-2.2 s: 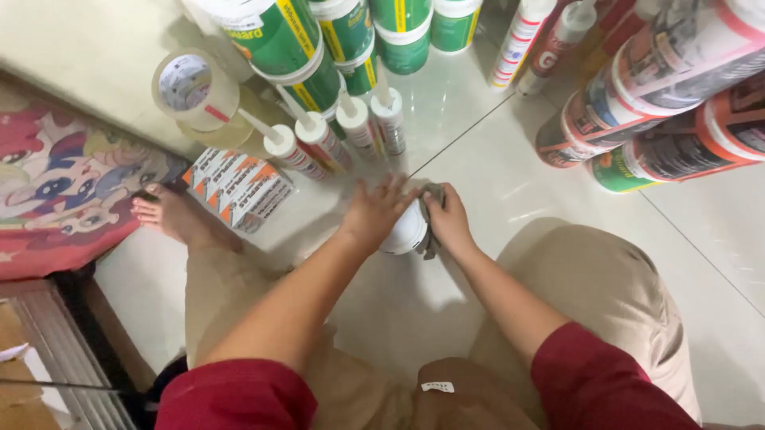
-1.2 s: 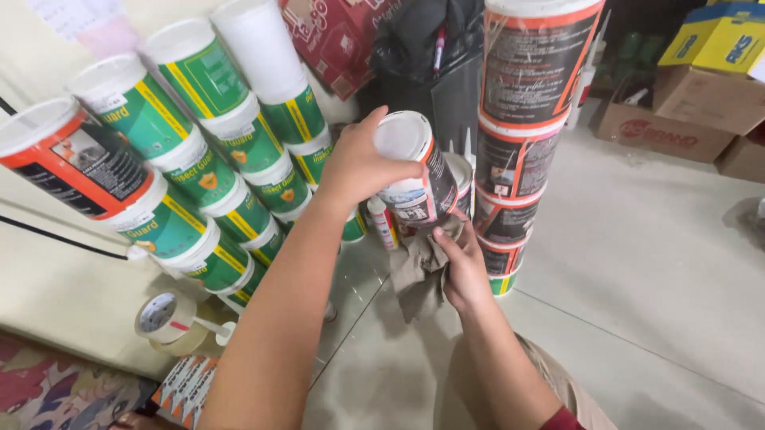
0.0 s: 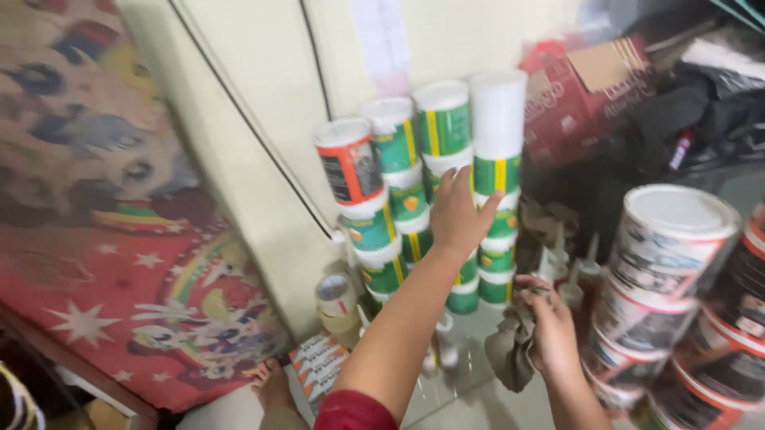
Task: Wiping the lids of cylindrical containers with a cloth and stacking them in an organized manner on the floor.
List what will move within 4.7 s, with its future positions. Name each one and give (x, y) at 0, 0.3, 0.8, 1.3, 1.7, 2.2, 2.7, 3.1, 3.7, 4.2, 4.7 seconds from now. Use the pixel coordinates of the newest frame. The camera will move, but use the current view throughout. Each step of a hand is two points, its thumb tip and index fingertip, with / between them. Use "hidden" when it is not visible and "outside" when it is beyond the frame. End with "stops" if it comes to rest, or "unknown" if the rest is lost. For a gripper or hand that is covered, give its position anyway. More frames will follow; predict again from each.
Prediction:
white-lidded orange and black Weldcrete tub: (350, 162) (362, 201) (393, 210) (489, 380) outside (480, 424) (472, 418) stops
grey-brown cloth: (513, 340) (388, 211) (402, 239) (450, 311) (488, 369) outside (468, 409) outside (468, 420) (518, 414) (477, 393)
left hand: (497, 197)/(466, 170) (367, 225)/(345, 175) (388, 246)/(387, 211) (484, 411)/(481, 374) outside/(480, 427) outside/(457, 428) outside/(452, 397) outside/(456, 399) outside/(451, 398) outside/(447, 396) outside/(462, 389)
right hand: (526, 299)/(517, 281) (380, 238)/(391, 185) (392, 249)/(426, 194) unknown

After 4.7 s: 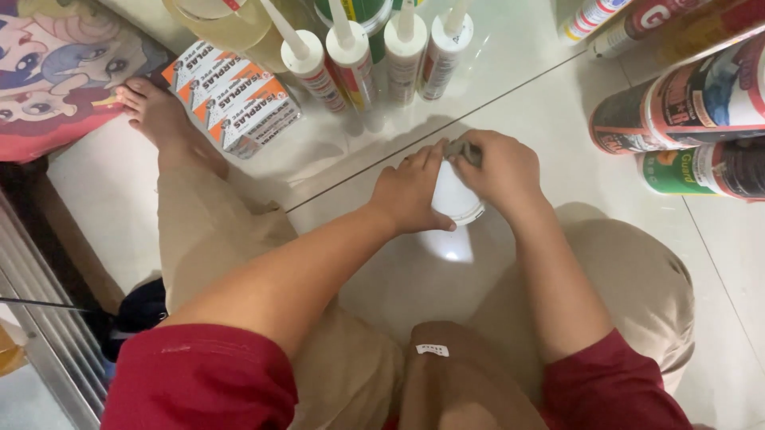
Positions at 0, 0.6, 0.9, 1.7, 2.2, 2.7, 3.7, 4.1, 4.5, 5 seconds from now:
white-lidded orange and black Weldcrete tub: (454, 189) (455, 186) (457, 184) (447, 179) (445, 178) (444, 177) (434, 180) (439, 190) (438, 189) (445, 187)
grey-brown cloth: (461, 152) (480, 150) (491, 188) (466, 202) (474, 197) (437, 206) (424, 181) (455, 176) (449, 145) (449, 169)
left hand: (451, 226)/(439, 144) (448, 223)/(440, 142) (452, 217)/(435, 143) (428, 213)/(437, 131) (423, 213)/(429, 133) (418, 214)/(427, 139) (423, 222)/(427, 142) (435, 231)/(428, 155) (450, 224)/(434, 156) (450, 228)/(432, 162)
right hand: (462, 166)/(467, 146) (473, 161)/(483, 143) (489, 192)/(505, 165) (475, 206)/(461, 194) (470, 209)/(462, 193) (433, 213)/(426, 204) (419, 179)/(422, 171) (448, 179)/(462, 144) (443, 157)/(458, 146) (451, 187)/(463, 136)

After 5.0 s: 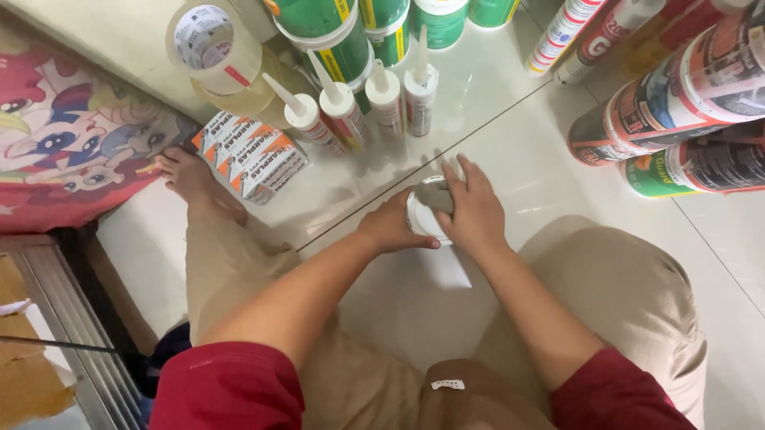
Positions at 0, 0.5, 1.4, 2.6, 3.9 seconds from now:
white-lidded orange and black Weldcrete tub: (435, 211) (439, 212) (438, 214) (449, 216) (417, 199)
grey-brown cloth: (438, 196) (512, 160) (424, 235) (531, 168) (428, 190)
left hand: (442, 247)/(423, 191) (434, 246)/(411, 193) (414, 241)/(410, 197) (446, 257)/(439, 174) (412, 229)/(399, 162)
right hand: (441, 211)/(446, 166) (529, 151)/(516, 133) (432, 252)/(425, 237) (556, 150)/(536, 158) (432, 202)/(428, 182)

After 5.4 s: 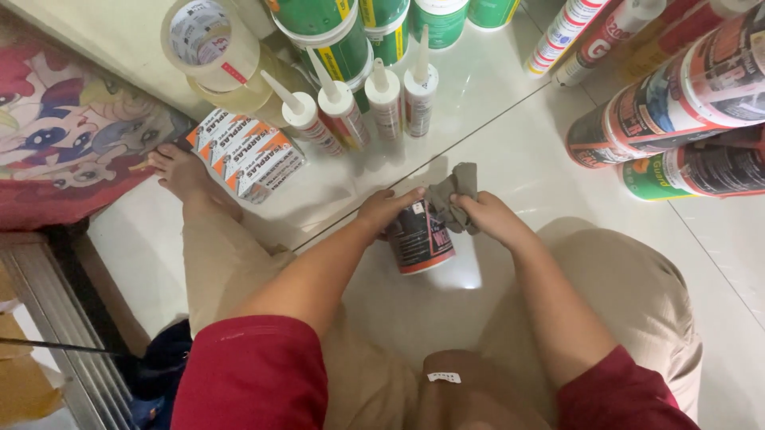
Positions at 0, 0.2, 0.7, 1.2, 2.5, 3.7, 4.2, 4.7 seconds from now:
white-lidded orange and black Weldcrete tub: (420, 234) (420, 228) (424, 233) (417, 239) (421, 242) (430, 215) (435, 226) (454, 205)
grey-brown cloth: (454, 196) (456, 179) (424, 194) (447, 193) (431, 196) (459, 171) (481, 161) (505, 150)
left hand: (427, 185)/(395, 194) (426, 198)/(395, 188) (421, 213)/(395, 187) (428, 225)/(376, 191) (442, 238)/(400, 202) (441, 216)/(406, 171) (419, 215)/(417, 162) (452, 181)/(418, 153)
right hand: (448, 196)/(462, 207) (449, 185)/(459, 197) (426, 212)/(425, 197) (453, 206)/(445, 189) (441, 210)/(431, 191) (437, 187)/(452, 168) (467, 164)/(458, 155) (505, 151)/(453, 149)

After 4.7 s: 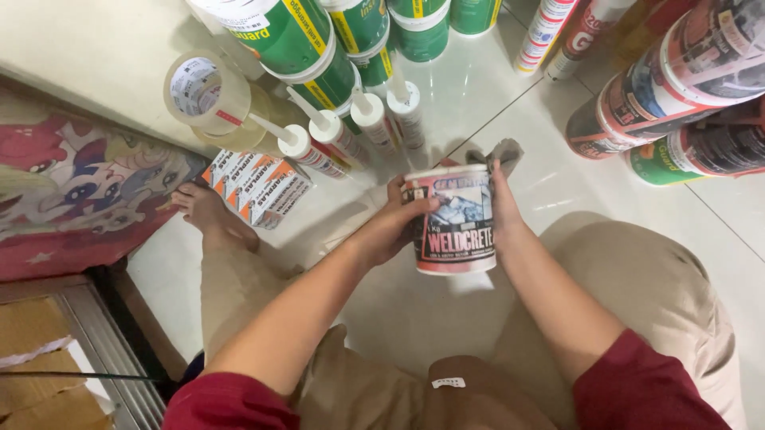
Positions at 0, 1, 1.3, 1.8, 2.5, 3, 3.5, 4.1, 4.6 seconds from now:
white-lidded orange and black Weldcrete tub: (452, 221) (429, 216) (434, 218) (434, 229) (428, 235) (421, 207) (423, 204) (416, 172) (435, 207)
grey-brown cloth: (498, 160) (505, 176) (499, 181) (467, 194) (495, 174) (458, 211) (412, 344) (465, 240) (477, 213)
left hand: (442, 201)/(412, 174) (398, 169)/(398, 166) (461, 213)/(415, 180) (456, 232)/(414, 182) (425, 223)/(418, 194) (393, 173)/(404, 179) (398, 184)/(401, 174) (432, 215)/(380, 118) (437, 248)/(425, 153)
right hand: (497, 162)/(448, 164) (475, 169)/(492, 164) (463, 171)/(473, 160) (441, 207)/(451, 164) (459, 181)/(462, 150) (442, 208)/(446, 170) (424, 335)/(405, 325) (453, 224)/(444, 207) (476, 202)/(477, 200)

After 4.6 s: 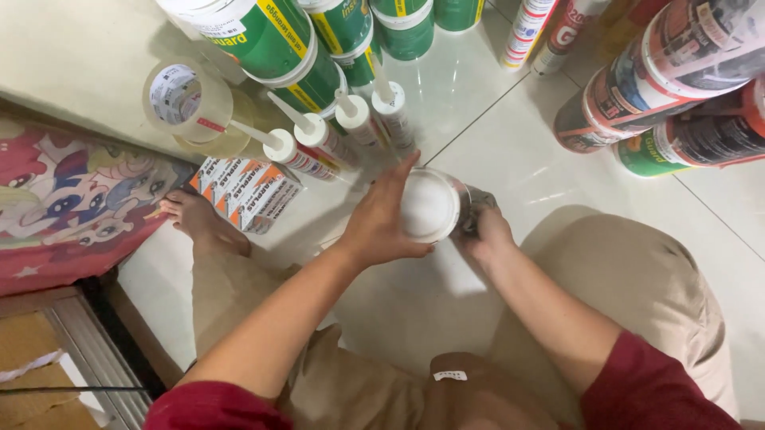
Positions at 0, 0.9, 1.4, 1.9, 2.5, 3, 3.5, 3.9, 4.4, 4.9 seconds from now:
grey-brown cloth: (472, 211) (425, 194) (473, 167) (429, 205) (495, 166) (449, 204) (438, 244) (444, 207) (441, 254) (447, 206)
left hand: (431, 248)/(417, 153) (404, 246)/(407, 173) (407, 248)/(406, 185) (409, 249)/(402, 179) (409, 250)/(397, 184) (409, 249)/(393, 186) (410, 251)/(392, 187) (411, 250)/(393, 189) (412, 250)/(395, 189) (407, 249)/(403, 190)
right hand: (471, 200)/(473, 198) (422, 235)/(415, 202) (491, 173)/(483, 161) (451, 226)/(434, 189) (484, 174)/(504, 145) (464, 220)/(456, 188) (458, 251)/(448, 234) (466, 225)/(457, 202) (459, 258)/(451, 245) (460, 214)/(452, 206)

